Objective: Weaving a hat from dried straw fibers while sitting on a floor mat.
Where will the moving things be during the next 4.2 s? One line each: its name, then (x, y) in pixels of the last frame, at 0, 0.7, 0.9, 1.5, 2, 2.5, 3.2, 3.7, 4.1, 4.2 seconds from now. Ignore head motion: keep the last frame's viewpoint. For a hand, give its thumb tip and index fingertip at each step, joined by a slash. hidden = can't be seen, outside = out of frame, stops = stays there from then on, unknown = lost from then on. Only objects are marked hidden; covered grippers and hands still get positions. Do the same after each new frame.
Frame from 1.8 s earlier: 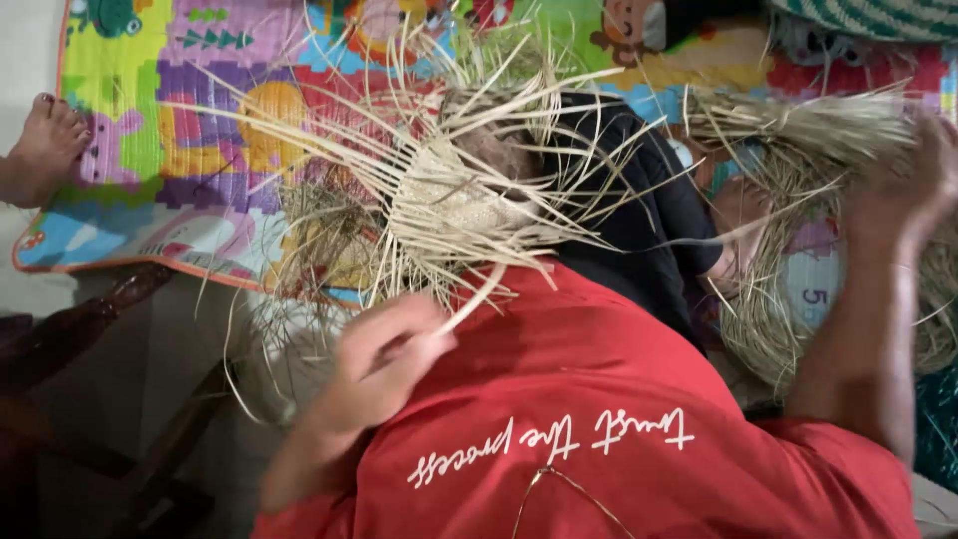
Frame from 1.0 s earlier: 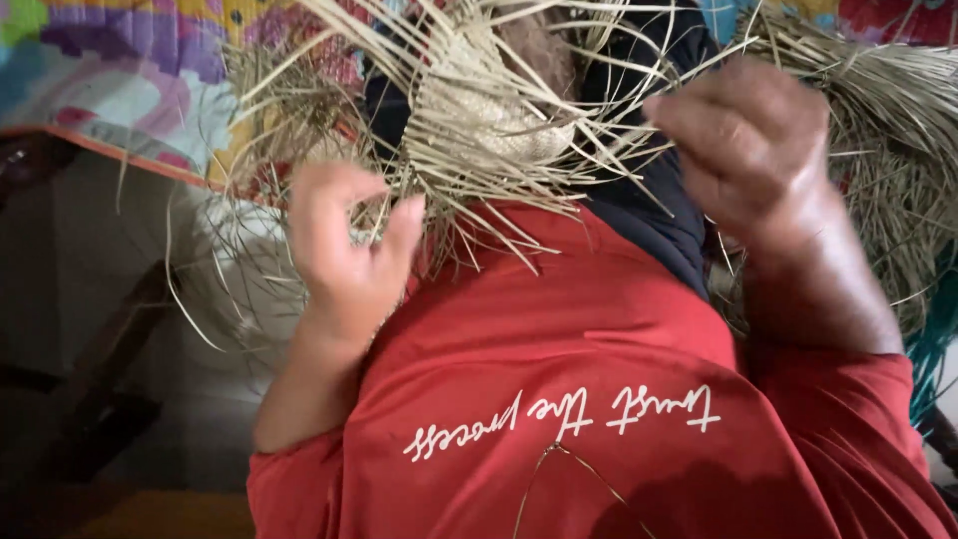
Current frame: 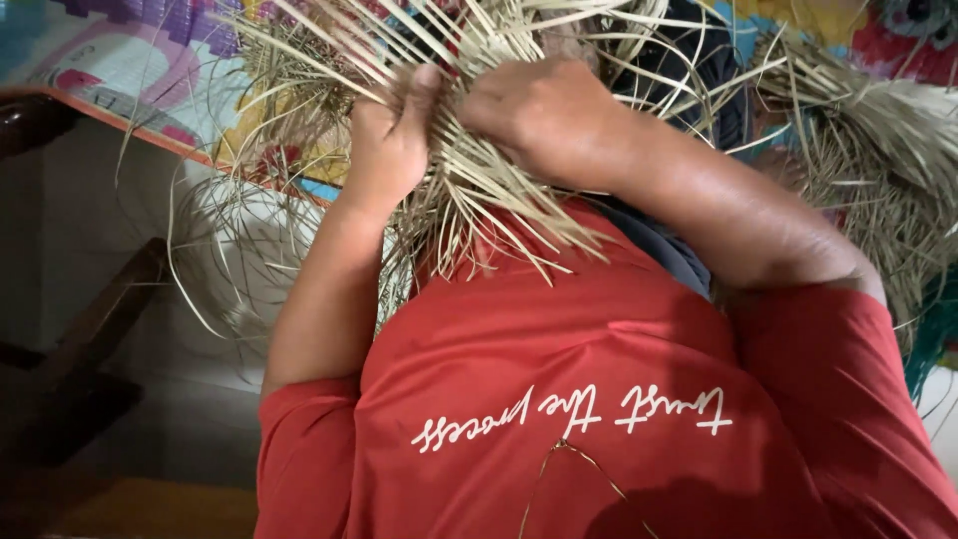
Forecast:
partly woven straw hat: (501, 90) (492, 91) (494, 92) (508, 92) (520, 96) (519, 102) (512, 100) stops
left hand: (432, 76)/(442, 106) (437, 163)/(419, 171) (408, 185)/(400, 191) (369, 212)/(359, 211) (454, 121)/(449, 118) (431, 100)/(432, 120) (433, 108)/(432, 129) (432, 108)/(431, 129) (436, 106)/(437, 118) (433, 105)/(433, 118)
right hand: (490, 112)/(498, 122) (471, 133)/(477, 131) (487, 114)/(494, 118) (499, 79)/(498, 74) (476, 86)/(475, 78) (506, 19)/(538, 85) (488, 83)/(506, 80) (474, 115)/(495, 90) (474, 118)/(446, 88) (472, 118)/(448, 90)

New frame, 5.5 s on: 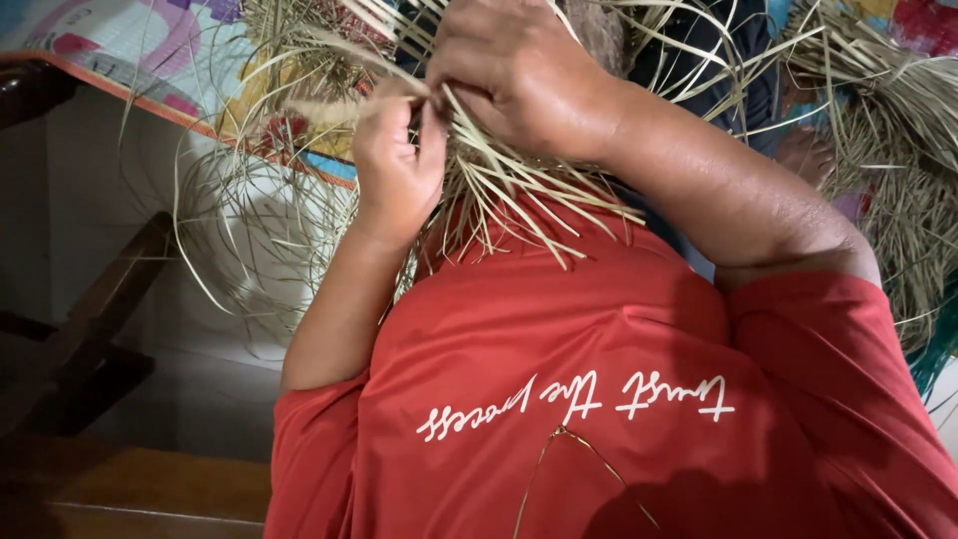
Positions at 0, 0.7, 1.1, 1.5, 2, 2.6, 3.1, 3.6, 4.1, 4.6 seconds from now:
left hand: (443, 98)/(436, 104) (436, 110)/(423, 91) (435, 98)/(431, 92) (424, 93)/(424, 94) (420, 96)/(425, 104) (428, 108)/(428, 110) (424, 108)/(427, 113) (434, 112)/(427, 105) (434, 95)/(431, 95) (424, 80)/(427, 99)
right hand: (451, 86)/(445, 82) (420, 93)/(409, 66) (463, 76)/(460, 59) (486, 107)/(475, 96) (460, 111)/(487, 105) (457, 109)/(451, 77) (446, 105)/(438, 103) (422, 106)/(404, 77) (459, 125)/(478, 102) (555, 140)/(550, 127)

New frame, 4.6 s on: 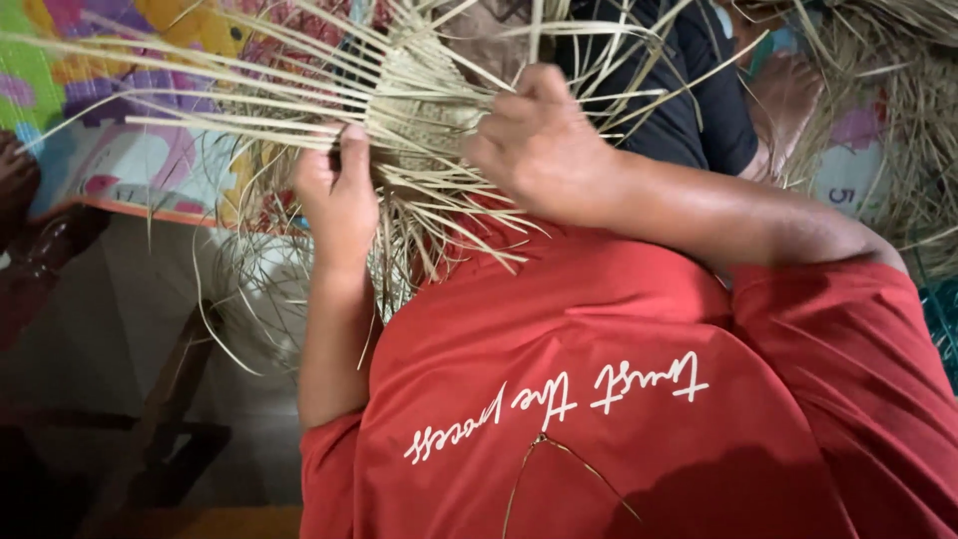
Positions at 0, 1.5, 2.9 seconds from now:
partly woven straw hat: (434, 117) (457, 97) (466, 112)
left hand: (362, 131)/(372, 145) (499, 162)/(509, 152) (456, 62)/(452, 72)
right hand: (489, 151)/(479, 141) (545, 147)/(555, 140) (607, 33)/(599, 37)

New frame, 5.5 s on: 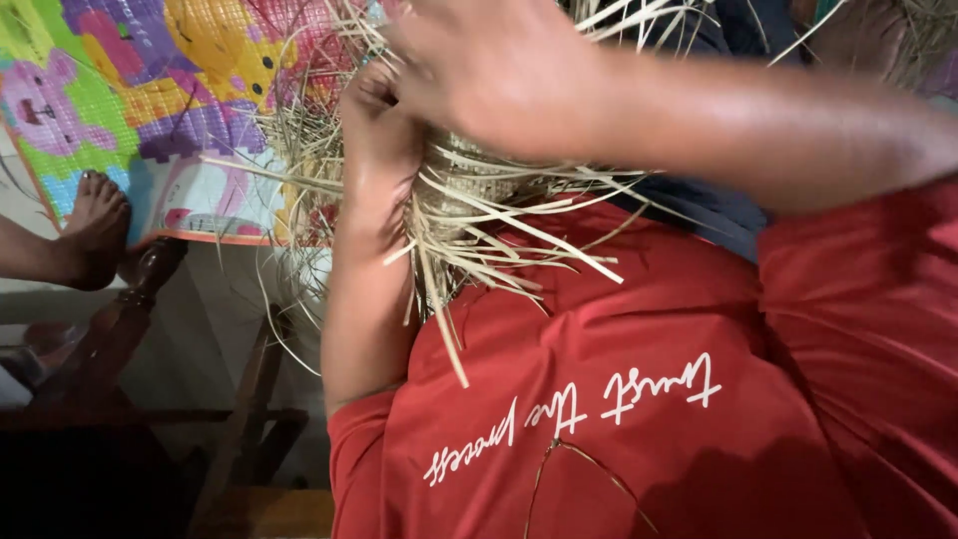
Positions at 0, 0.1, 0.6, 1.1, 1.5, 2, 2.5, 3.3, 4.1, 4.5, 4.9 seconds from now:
partly woven straw hat: (472, 135) (473, 133) (484, 129) (482, 126) (483, 125) (471, 139) (489, 154) (464, 140) (475, 132) (474, 129) (472, 121)
left hand: (428, 84)/(430, 89) (429, 79)/(428, 86) (427, 70)/(429, 79) (421, 67)/(429, 71) (425, 66)/(431, 72) (425, 68)/(429, 81) (419, 78)/(414, 83) (389, 189)/(392, 174) (420, 201)/(426, 193) (424, 192)/(425, 194) (418, 183)/(419, 195)
right hand: (444, 111)/(430, 88) (482, 146)/(473, 133) (496, 134)/(473, 102) (510, 99)/(490, 77) (505, 60)/(519, 62) (499, 139)/(504, 147) (395, 336)/(408, 328) (381, 317)/(400, 323) (396, 305)/(401, 309) (415, 302)/(411, 301) (433, 320)/(407, 323)

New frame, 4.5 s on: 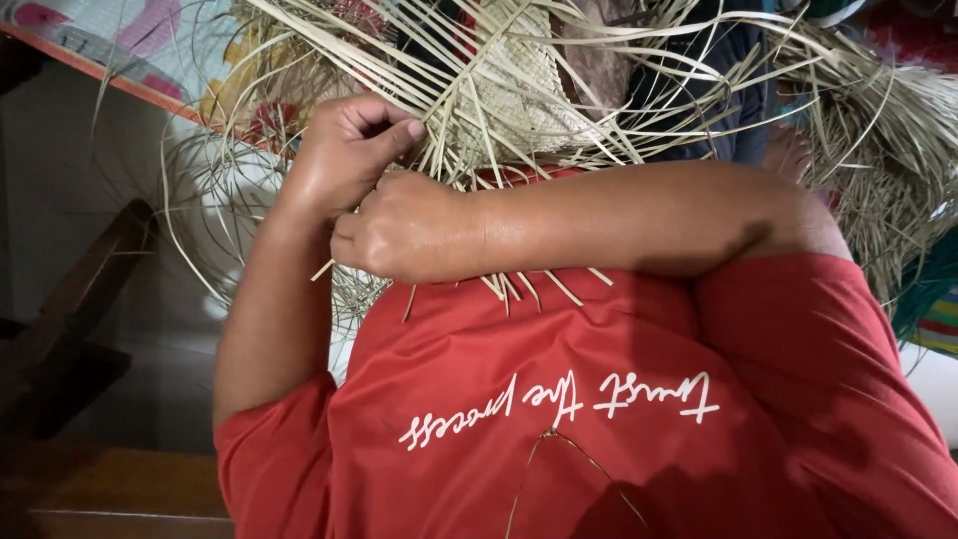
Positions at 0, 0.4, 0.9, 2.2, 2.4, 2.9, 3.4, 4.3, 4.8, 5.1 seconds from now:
partly woven straw hat: (509, 93) (502, 85) (494, 88) (477, 77) (474, 81) (474, 76) (482, 71) (478, 74) (481, 72) (485, 70)
left hand: (417, 132)/(415, 135) (409, 120)/(406, 132) (405, 107)/(401, 129) (413, 107)/(420, 115) (417, 110)/(424, 117) (417, 109)/(424, 114) (417, 111)/(425, 109) (420, 102)/(425, 112) stops
right hand: (365, 249)/(360, 245) (405, 273)/(370, 268) (468, 250)/(444, 233) (446, 97)/(454, 86) (441, 89)/(452, 83) (440, 101)/(429, 86) (424, 118)/(428, 110) (410, 94)/(409, 80) (423, 87)/(424, 81) (423, 96)/(423, 91)

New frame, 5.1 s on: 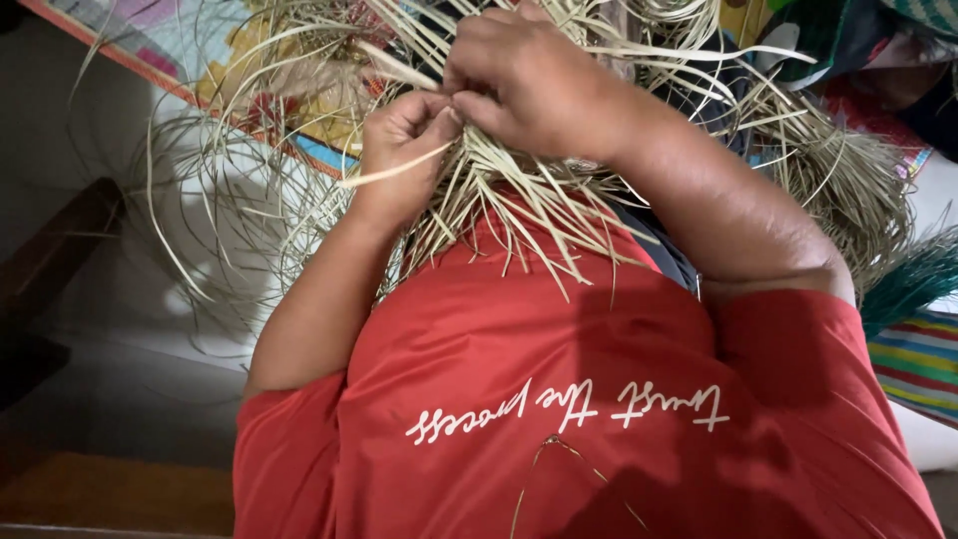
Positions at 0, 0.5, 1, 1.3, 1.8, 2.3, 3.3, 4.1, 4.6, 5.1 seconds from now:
partly woven straw hat: (527, 93) (530, 94) (523, 99) (524, 94) (523, 100) (528, 104) stops
left hand: (460, 112)/(462, 120) (458, 108)/(457, 119) (458, 106)/(454, 118) (459, 103)/(458, 115) (451, 103)/(441, 122) (458, 98)/(452, 117) (464, 101)/(464, 81) (467, 79)/(471, 80) (452, 80)/(456, 73) (477, 81)/(486, 67)
right hand: (468, 106)/(471, 101) (485, 133)/(502, 124) (505, 82)/(510, 73) (474, 85)/(467, 66) (524, 50)/(489, 38) (498, 100)/(484, 93) (474, 64)/(453, 57) (512, 91)/(495, 91) (492, 58)/(467, 28) (500, 67)/(493, 56)

